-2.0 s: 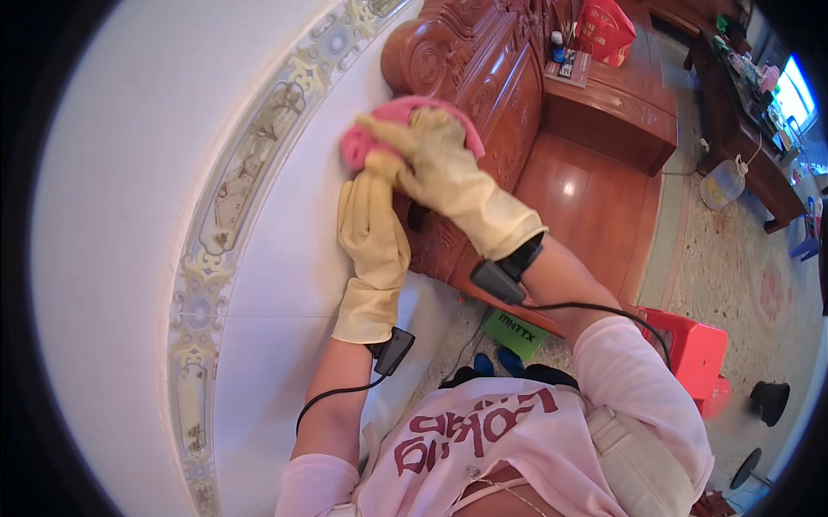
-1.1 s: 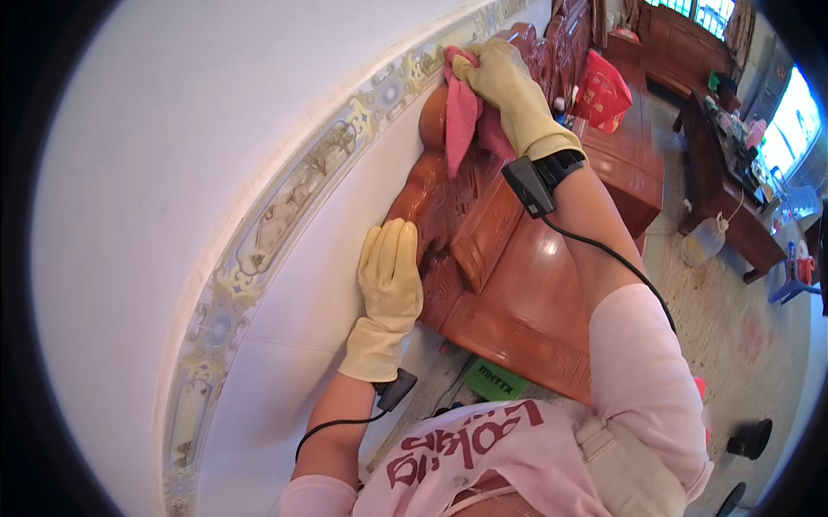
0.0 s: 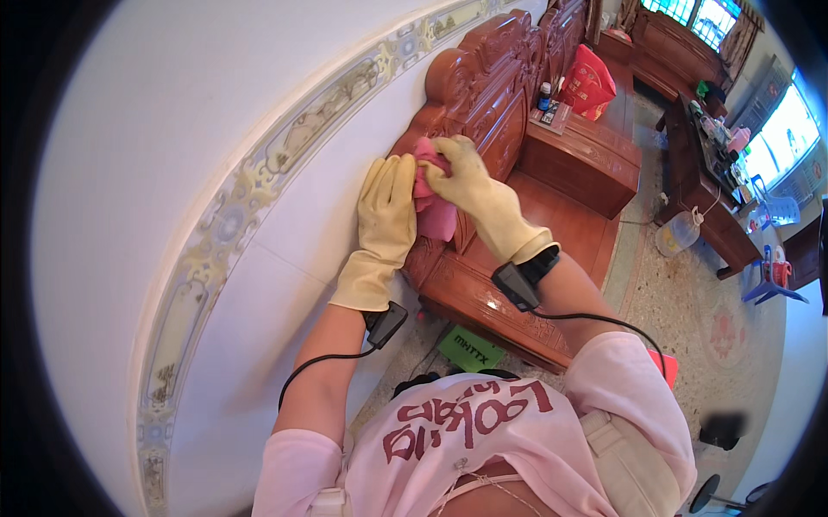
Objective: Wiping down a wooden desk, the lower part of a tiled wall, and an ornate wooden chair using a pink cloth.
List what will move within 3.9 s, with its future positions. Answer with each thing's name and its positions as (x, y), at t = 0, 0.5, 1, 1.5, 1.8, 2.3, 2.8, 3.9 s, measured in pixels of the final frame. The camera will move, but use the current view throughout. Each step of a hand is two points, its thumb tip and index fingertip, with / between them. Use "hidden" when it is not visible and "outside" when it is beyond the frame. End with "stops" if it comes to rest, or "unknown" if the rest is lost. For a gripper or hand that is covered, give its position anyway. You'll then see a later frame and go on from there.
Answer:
pink cleaning cloth: (431, 191) (448, 145) (400, 202) (409, 201) (436, 290) (470, 272) (576, 336) (539, 389)
left hand: (407, 186)/(406, 156) (398, 255)/(398, 224) (336, 262)/(329, 228) (343, 275)/(336, 250) (420, 157)/(411, 119) (436, 171)/(432, 136) (416, 171)/(410, 138) (363, 162)/(361, 134)
right hand: (414, 160)/(417, 136) (405, 120)/(418, 114) (400, 138)/(410, 124) (379, 209)/(378, 188) (434, 269)/(437, 261) (453, 294)/(452, 271) (560, 354)/(564, 340) (539, 380)/(539, 374)

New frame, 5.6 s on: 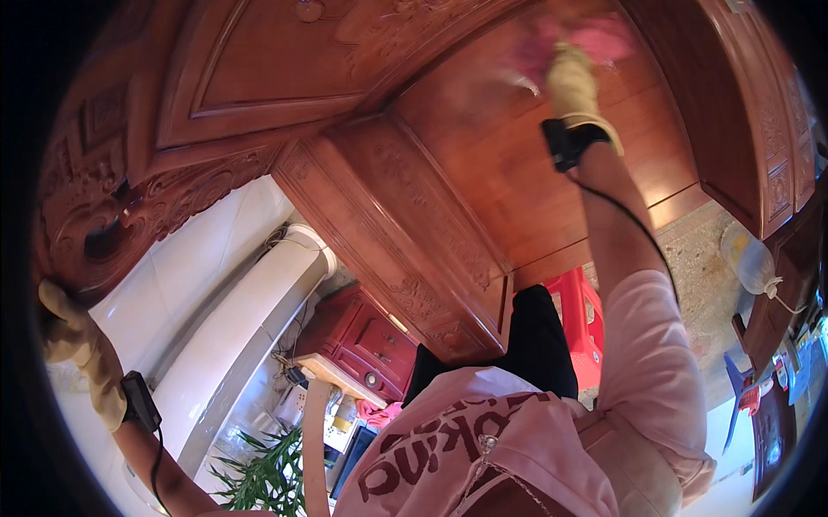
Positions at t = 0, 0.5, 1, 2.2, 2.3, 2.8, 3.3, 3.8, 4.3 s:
pink cleaning cloth: (569, 47) (379, 167) (99, 160) hidden hidden hidden hidden hidden hidden
right hand: (545, 60)/(541, 49) (405, 174)/(380, 152) (120, 173)/(73, 191) unknown

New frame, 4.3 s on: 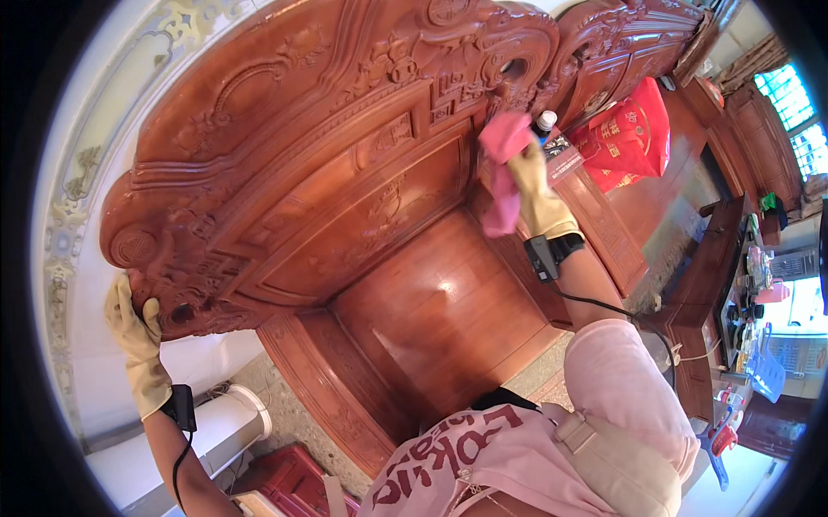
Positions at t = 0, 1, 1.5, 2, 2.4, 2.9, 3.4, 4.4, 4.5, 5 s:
pink cleaning cloth: (503, 165) (466, 196) (401, 240) (346, 245) (410, 376) (426, 262) (483, 284) (430, 321) (429, 359) (539, 332)
left hand: (149, 295)/(121, 269) (142, 275)/(119, 248) unknown
right hand: (497, 133)/(509, 118) (472, 161)/(477, 149) (400, 198)/(399, 187) (340, 265)/(323, 246) (420, 389)/(401, 373) (431, 255)/(433, 233) (482, 265)/(487, 240) (425, 334)/(416, 330) (432, 372)/(422, 372) (544, 326)/(548, 310)

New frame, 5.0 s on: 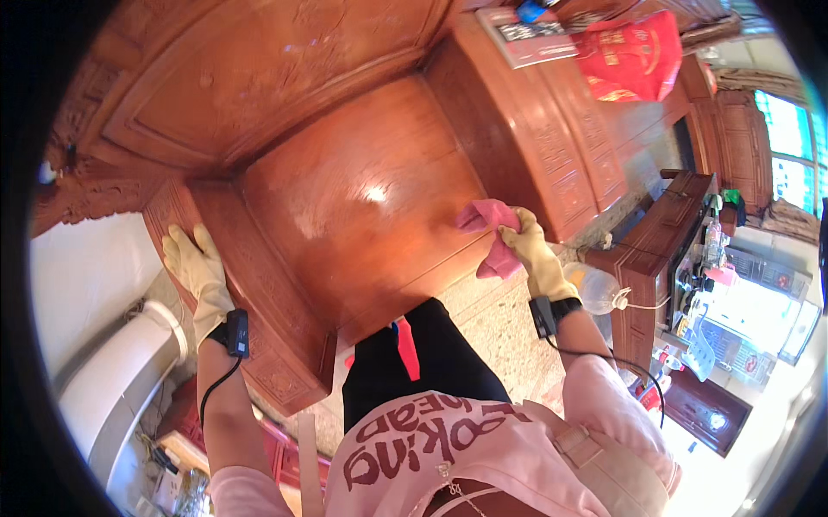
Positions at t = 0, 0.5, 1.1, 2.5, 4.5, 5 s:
pink cleaning cloth: (492, 235) (531, 116) (521, 133) outside outside (460, 6)
left hand: (199, 224)/(171, 222) (239, 240)/(208, 228) unknown
right hand: (500, 227)/(506, 211) (512, 128)/(527, 95) (511, 150)/(510, 132) outside outside outside

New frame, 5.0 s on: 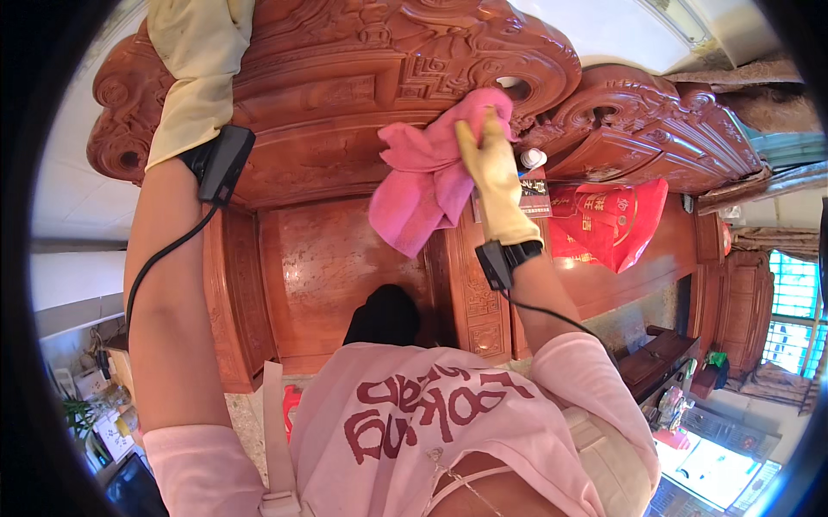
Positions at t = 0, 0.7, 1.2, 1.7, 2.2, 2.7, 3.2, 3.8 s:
pink cleaning cloth: (433, 168) (431, 189) (474, 48) (492, 71) (479, 82) (433, 45) (463, 38) (429, 238)
right hand: (475, 125)/(494, 110) (448, 152)/(452, 145) (455, 47)/(481, 4) (498, 35)/(500, 0) (491, 49)/(478, 9) outside (464, 24)/(481, 1) (460, 217)/(470, 197)

